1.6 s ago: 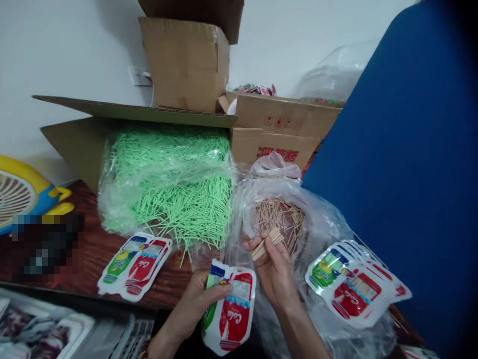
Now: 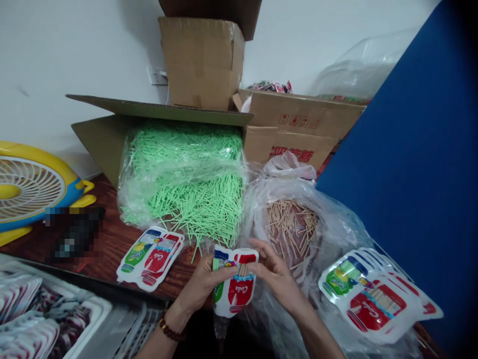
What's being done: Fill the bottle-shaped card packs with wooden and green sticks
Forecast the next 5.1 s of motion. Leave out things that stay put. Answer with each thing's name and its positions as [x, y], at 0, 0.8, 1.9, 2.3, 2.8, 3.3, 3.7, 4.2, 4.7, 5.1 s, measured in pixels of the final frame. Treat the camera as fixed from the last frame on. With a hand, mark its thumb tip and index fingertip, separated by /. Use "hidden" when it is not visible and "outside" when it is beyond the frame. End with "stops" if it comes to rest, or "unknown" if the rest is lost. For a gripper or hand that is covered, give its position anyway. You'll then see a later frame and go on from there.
bottle-shaped cola and lime pack: [235, 281] [240, 275] [358, 299] [334, 291] stops
bottle-shaped cola and lime pack: [149, 257] [149, 257] [149, 257] [149, 258] [149, 257] [140, 258] [131, 259] [152, 285] [149, 289] [151, 290]
left hand: [238, 269]/[241, 267] [243, 270]/[240, 267] [167, 257]/[168, 249] [137, 255]/[134, 246] [139, 249]/[134, 243] [135, 247]/[129, 248] [135, 252]/[133, 244] [154, 278]/[157, 264] [152, 282]/[153, 267] [152, 283]/[155, 267]
right hand: [251, 264]/[245, 245] [248, 271]/[245, 258] [337, 268]/[333, 259] [231, 209]/[227, 206] [231, 205]/[231, 203] [227, 207]/[230, 202] [227, 200]/[228, 201] [218, 226]/[218, 226] [217, 236]/[213, 234] [222, 229]/[219, 231]

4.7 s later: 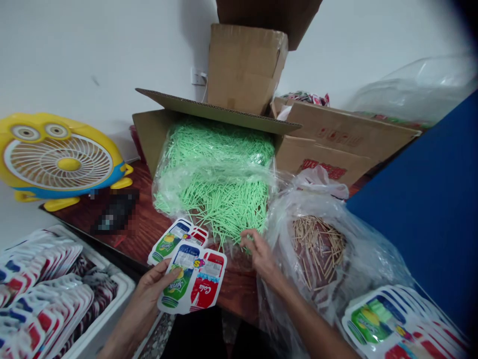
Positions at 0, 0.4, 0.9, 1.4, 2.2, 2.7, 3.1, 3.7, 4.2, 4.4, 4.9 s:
bottle-shaped cola and lime pack: [192, 278] [192, 279] [195, 284] [196, 284] [200, 292] [222, 312] [225, 314] [235, 320] [232, 309] [232, 299] [228, 293]
bunch of green sticks: [246, 240] [253, 232] hidden hidden [245, 247] [249, 247] [247, 256] [250, 264] [228, 279] [226, 279] [226, 275]
left hand: [187, 272]/[186, 257] [187, 273]/[187, 258] [193, 274]/[194, 262] [192, 274]/[194, 263] [193, 279]/[195, 272] [215, 280]/[215, 281] [220, 280]/[218, 291] [226, 283]/[225, 297] [225, 278]/[228, 280] [224, 275]/[228, 276] [226, 272]/[230, 268]
right hand: [247, 239]/[242, 236] [249, 233]/[245, 234] [249, 230]/[244, 230] [249, 227]/[245, 226] [241, 248]/[238, 247] [249, 239]/[248, 237] [244, 251]/[241, 251] [249, 258]/[246, 255] [237, 274]/[227, 250] [241, 271]/[230, 256] [238, 270]/[229, 273]

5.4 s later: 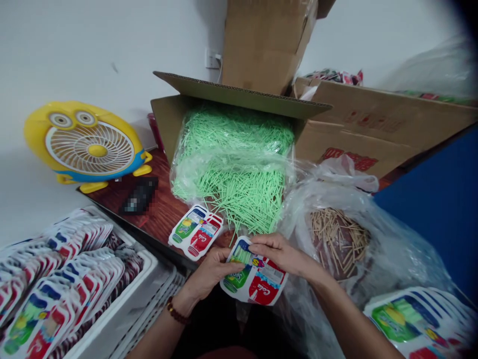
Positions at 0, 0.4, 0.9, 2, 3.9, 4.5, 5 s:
bottle-shaped cola and lime pack: [254, 271] [254, 268] [254, 271] [261, 290] [259, 282] [270, 288] [272, 290]
left hand: [246, 266]/[250, 262] [247, 263]/[250, 260] [246, 264]/[250, 261] [272, 279]/[268, 279] [269, 275]/[260, 279] [280, 281]/[272, 285] [283, 282]/[274, 285]
right hand: [253, 247]/[246, 253] [255, 248]/[252, 250] [258, 246]/[256, 250] [268, 265]/[273, 274] [336, 219]/[334, 217] [334, 240]/[330, 239] [336, 245]/[326, 242]

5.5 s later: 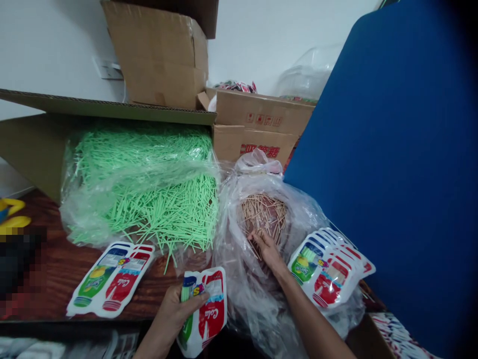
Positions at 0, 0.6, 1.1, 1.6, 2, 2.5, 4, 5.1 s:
bottle-shaped cola and lime pack: [202, 310] [207, 314] [212, 307] [207, 312] [210, 333] [211, 344] [204, 325] [201, 336]
bunch of wooden sticks: [256, 236] [271, 229] [272, 232] [273, 235] [246, 261] [239, 275] [215, 301] [208, 307]
left hand: [211, 293]/[207, 300] [215, 299]/[210, 309] [219, 293]/[217, 297] [213, 299]/[211, 305] [219, 315]/[218, 321] [220, 326]/[223, 322] [213, 316]/[211, 297] [212, 322]/[210, 319]
right hand: [255, 233]/[252, 237] [273, 222]/[271, 221] unknown

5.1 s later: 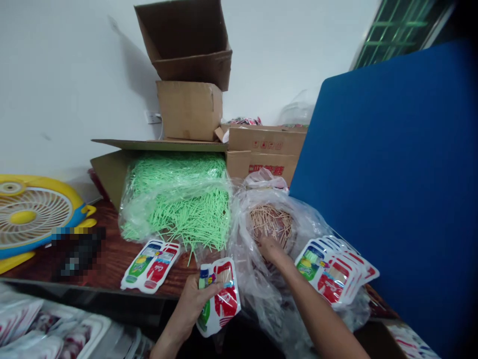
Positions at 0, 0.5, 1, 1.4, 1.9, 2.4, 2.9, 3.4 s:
bottle-shaped cola and lime pack: [218, 295] [222, 304] [222, 304] [220, 305] [220, 305] [219, 304] [234, 288] [238, 284]
bunch of wooden sticks: [223, 277] [232, 287] [230, 287] [231, 287] [231, 288] [231, 288] [244, 273] [252, 269]
single wooden stick: hidden [244, 252] [230, 260] hidden hidden hidden hidden hidden
left hand: [226, 285]/[224, 287] [232, 295]/[233, 290] [230, 295]/[232, 288] [230, 296]/[231, 289] [231, 293]/[232, 290] [230, 289]/[231, 288] [234, 279]/[234, 273] [235, 271]/[233, 268]
right hand: [257, 248]/[259, 250] [247, 239]/[247, 231] [232, 254]/[232, 249] [233, 270]/[225, 277] [233, 268]/[224, 277] [234, 268]/[229, 281] [241, 288]/[237, 277] [251, 295]/[247, 287]

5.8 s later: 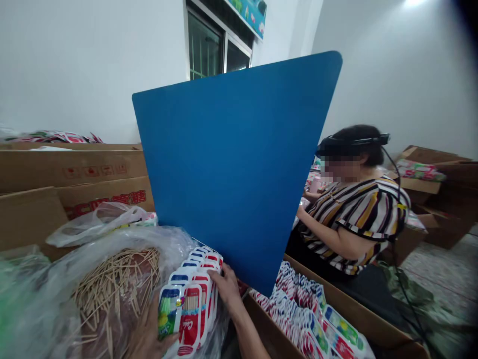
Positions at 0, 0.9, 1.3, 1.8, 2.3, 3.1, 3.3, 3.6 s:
bottle-shaped cola and lime pack: [181, 317] [177, 333] hidden hidden hidden hidden hidden hidden
stack of filled bottle-shaped packs: [191, 299] [180, 312] [183, 312] [187, 289] [179, 299] [174, 296] [174, 294] [173, 301]
right hand: [210, 271]/[212, 262] [192, 358]/[208, 295] [186, 337]/[201, 298] [194, 315]/[208, 278] [187, 320]/[201, 280] [184, 318]/[195, 280] [186, 324]/[195, 275] [183, 334]/[193, 284]

